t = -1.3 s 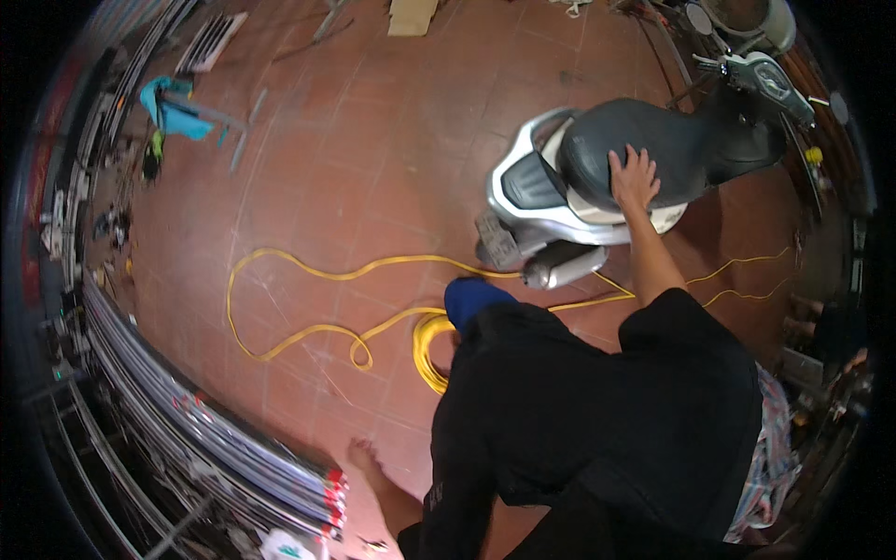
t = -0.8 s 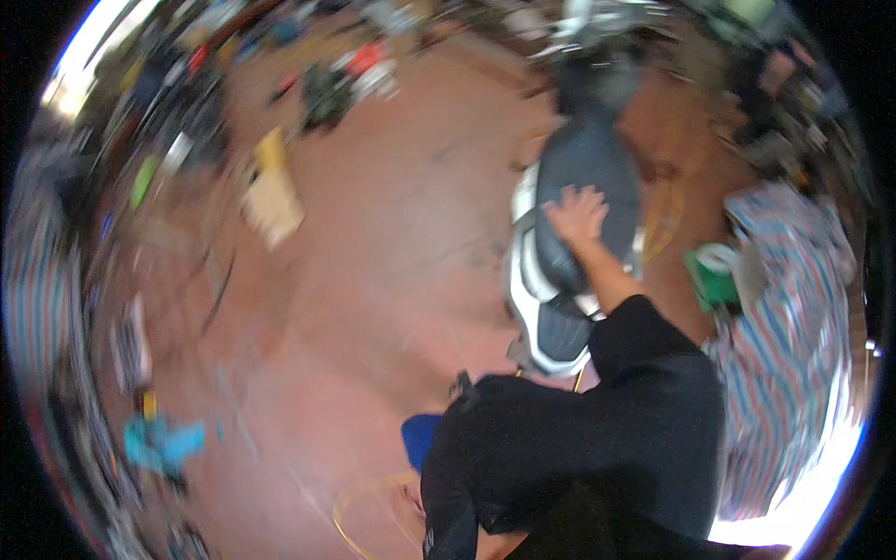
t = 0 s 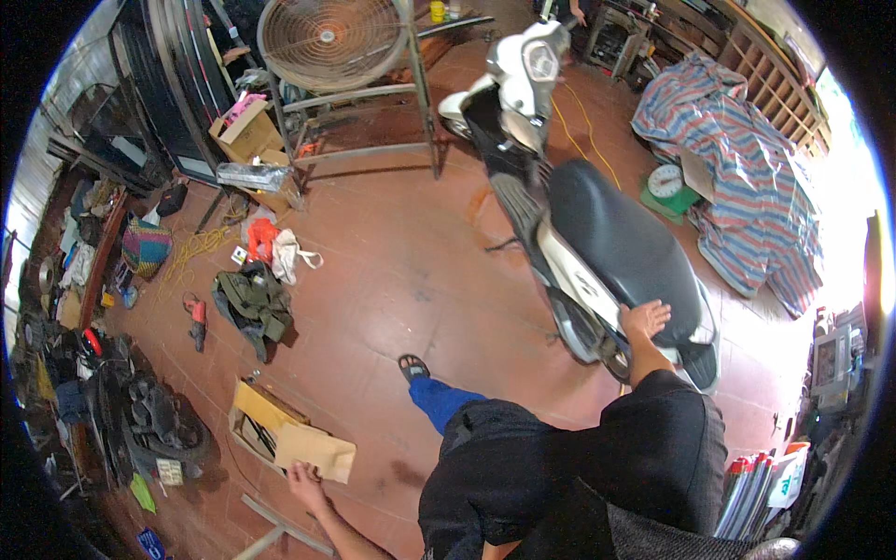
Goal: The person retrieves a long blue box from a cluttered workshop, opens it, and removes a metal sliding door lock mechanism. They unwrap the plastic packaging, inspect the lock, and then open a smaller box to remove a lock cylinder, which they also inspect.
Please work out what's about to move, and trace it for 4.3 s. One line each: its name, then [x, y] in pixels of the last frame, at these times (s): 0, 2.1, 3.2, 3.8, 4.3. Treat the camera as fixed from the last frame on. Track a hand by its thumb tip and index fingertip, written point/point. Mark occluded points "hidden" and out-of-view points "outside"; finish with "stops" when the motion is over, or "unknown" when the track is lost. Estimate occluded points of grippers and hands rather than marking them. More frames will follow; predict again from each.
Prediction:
left hand: [295, 459]/[299, 458] [241, 273]/[250, 290] [225, 224]/[233, 235] [231, 219]/[240, 229] [239, 225]/[247, 236]
right hand: [626, 308]/[664, 302] [276, 167]/[281, 170] [237, 121]/[236, 116] [242, 116]/[241, 113] [245, 115]/[243, 115]

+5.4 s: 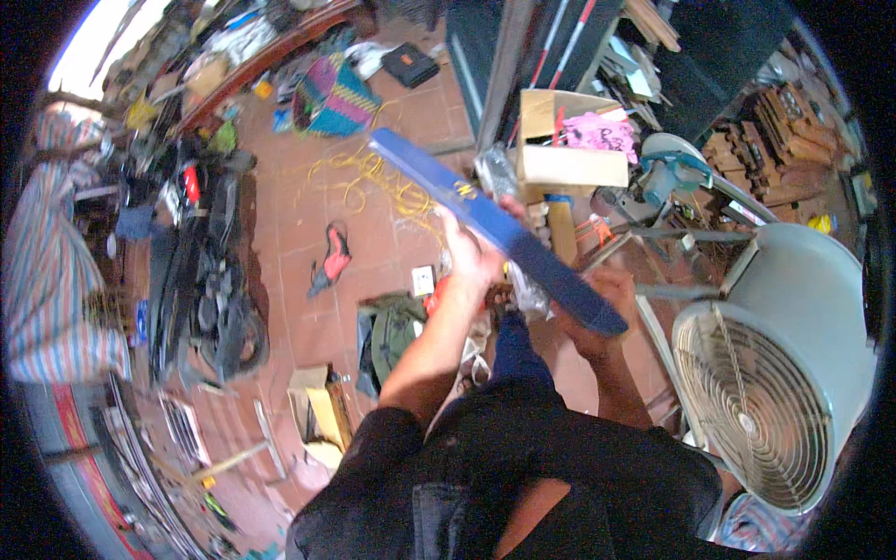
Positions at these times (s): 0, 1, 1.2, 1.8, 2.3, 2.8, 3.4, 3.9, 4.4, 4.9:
long blue box with gold logo: [493, 228] [394, 450] [433, 456] [459, 478] [449, 440] [461, 434] [457, 425] [438, 373] [454, 393] [462, 419]
metal door lock mechanism: hidden [382, 427] [412, 435] [442, 446] [457, 508] [471, 498] [455, 467] [424, 413] [435, 439] [540, 532]
clear plastic sleeve: hidden [382, 427] [412, 435] [442, 446] [453, 508] [467, 497] [451, 466] [420, 410] [433, 436] [541, 526]
left hand: [445, 212]/[489, 211] [357, 404]/[372, 390] [391, 407]/[409, 394] [413, 418]/[433, 404] [412, 421]/[431, 407] [417, 423]/[436, 410] [434, 404]/[454, 392] [450, 354]/[472, 352] [448, 375]/[469, 377] [462, 387]/[482, 393]
right hand: [558, 301]/[582, 282] [588, 462]/[578, 436] [643, 466]/[618, 452] [662, 477]/[607, 491] [510, 524]/[512, 502] [521, 518]/[512, 498] [497, 484]/[484, 462] [460, 453]/[467, 437] [442, 492]/[449, 474] outside/[521, 550]

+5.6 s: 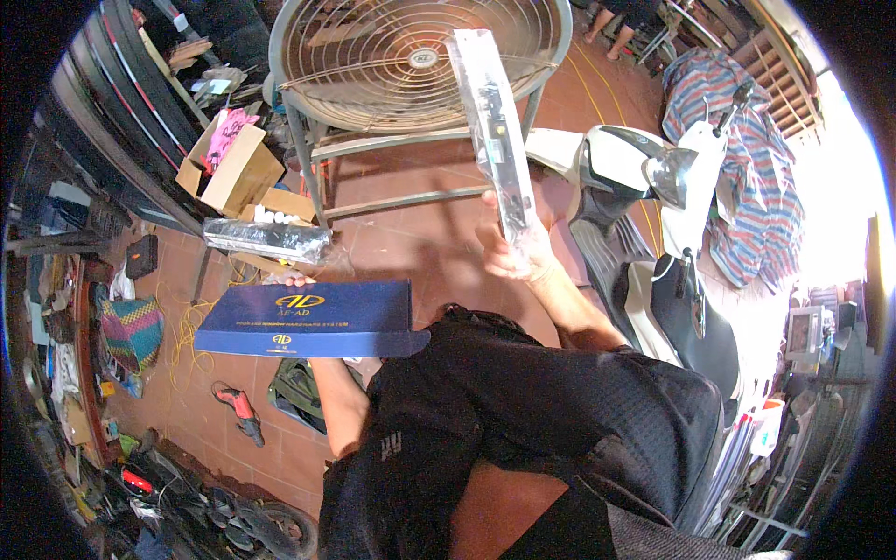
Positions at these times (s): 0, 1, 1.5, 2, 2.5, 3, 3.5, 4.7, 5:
long blue box with gold logo: [308, 318] [361, 309] [319, 356] [238, 284] [213, 167] [210, 156] stops
metal door lock mechanism: [497, 147] [457, 249] [409, 267] [357, 240] [391, 232] [399, 233] [294, 231] [625, 477] [675, 462]
clear plastic sleeve: [494, 137] [450, 243] [403, 260] [352, 235] [386, 232] [393, 233] [291, 229] [633, 470] [684, 454]
left hand: [276, 299]/[281, 286] [322, 313]/[329, 280] [308, 400]/[315, 362] [235, 294]/[236, 291] [194, 183]/[200, 182] [216, 182]/[222, 191] [229, 213]/[261, 187] [684, 434]/[687, 437] [694, 434]/[694, 454]
right hand: [514, 207]/[482, 193] [470, 267]/[464, 263] [426, 300]/[424, 290] [375, 267]/[374, 258] [411, 237]/[416, 230] [415, 239]/[420, 234] [339, 235]/[337, 257] [600, 491]/[585, 484] [643, 493]/[644, 481]

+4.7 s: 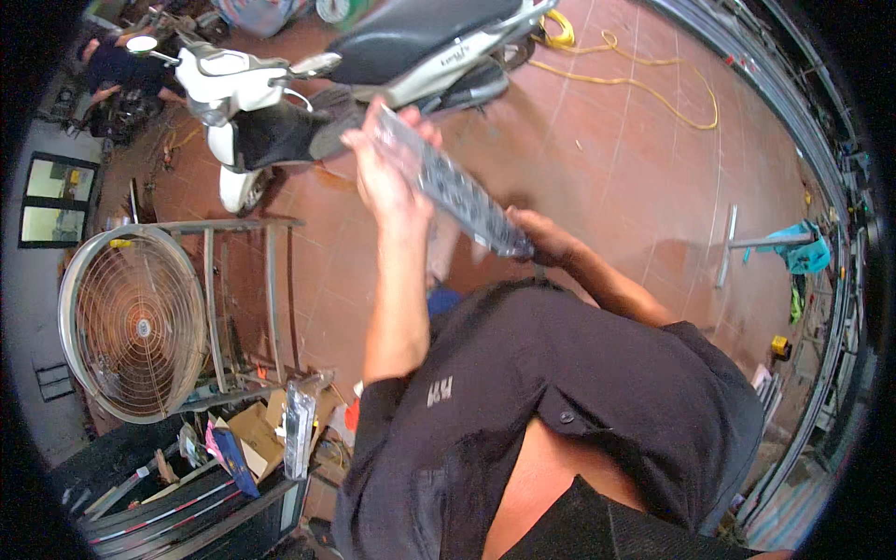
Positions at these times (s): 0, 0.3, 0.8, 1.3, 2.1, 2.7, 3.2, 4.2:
metal door lock mechanism: [459, 193] [493, 90] [549, 11] outside outside outside outside outside
clear plastic sleeve: [448, 182] [482, 78] [543, 5] outside outside outside outside outside
left hand: [339, 141]/[388, 107] [439, 68]/[493, 57] [528, 5]/[538, 8] outside outside outside outside outside
right hand: [508, 215]/[492, 234] [535, 145]/[523, 138] [577, 42]/[572, 50] [610, 6]/[607, 8] outside outside outside outside

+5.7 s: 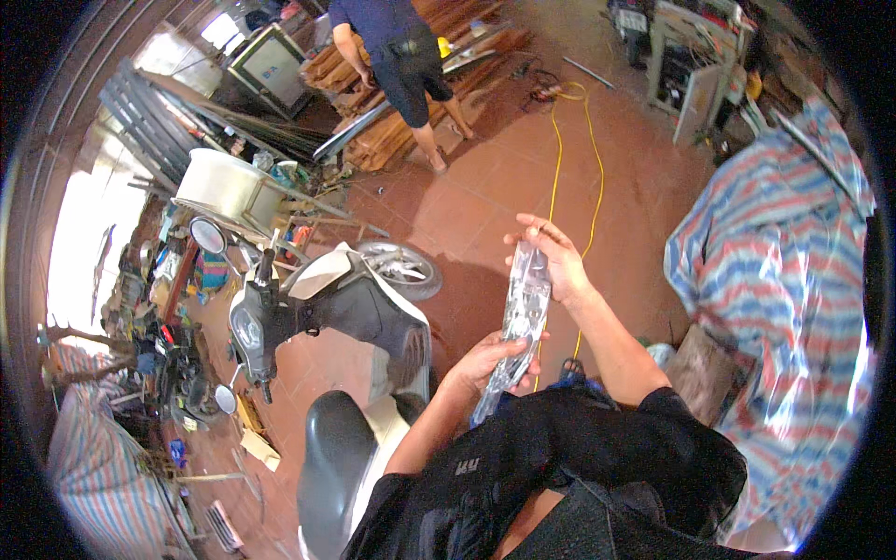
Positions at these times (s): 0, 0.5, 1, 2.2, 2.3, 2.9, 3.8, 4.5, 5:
metal door lock mechanism: [522, 315] [488, 209] [449, 114] [428, 87] [428, 87] [434, 78] [442, 75] [454, 86] [530, 78]
clear plastic sleeve: [515, 329] [478, 217] [442, 116] [420, 86] [419, 86] [422, 74] [427, 69] [407, 81] [505, 115]
left hand: [520, 341]/[541, 339] [393, 247]/[458, 220] [389, 124]/[413, 112] [389, 69]/[399, 72] [390, 66]/[397, 73] [409, 51]/[407, 57] [414, 55]/[411, 61] [371, 59]/[382, 58] [516, 77]/[528, 91]
right hand: [537, 229]/[523, 220] [535, 138]/[527, 140] [527, 86]/[510, 86] [487, 88]/[470, 92] [486, 91]/[472, 96] [479, 92]/[467, 99] [485, 96]/[484, 103] [496, 109]/[501, 115] [517, 100]/[516, 108]

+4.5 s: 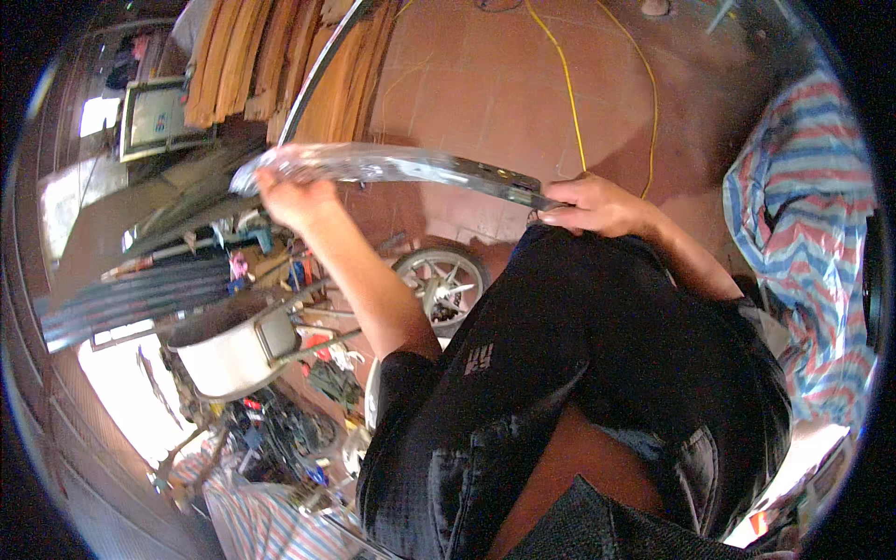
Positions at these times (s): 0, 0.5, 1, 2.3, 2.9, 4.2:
metal door lock mechanism: [441, 174] [596, 122] [805, 174] [763, 301] hidden hidden
clear plastic sleeve: [336, 164] [555, 193] [789, 168] hidden hidden [842, 137]
left hand: [253, 175]/[267, 160] [551, 95]/[574, 109] [798, 212]/[787, 197] unknown
right hand: [552, 221]/[556, 213] [594, 208]/[587, 209] [778, 226]/[751, 197] [746, 270]/[735, 276] unknown

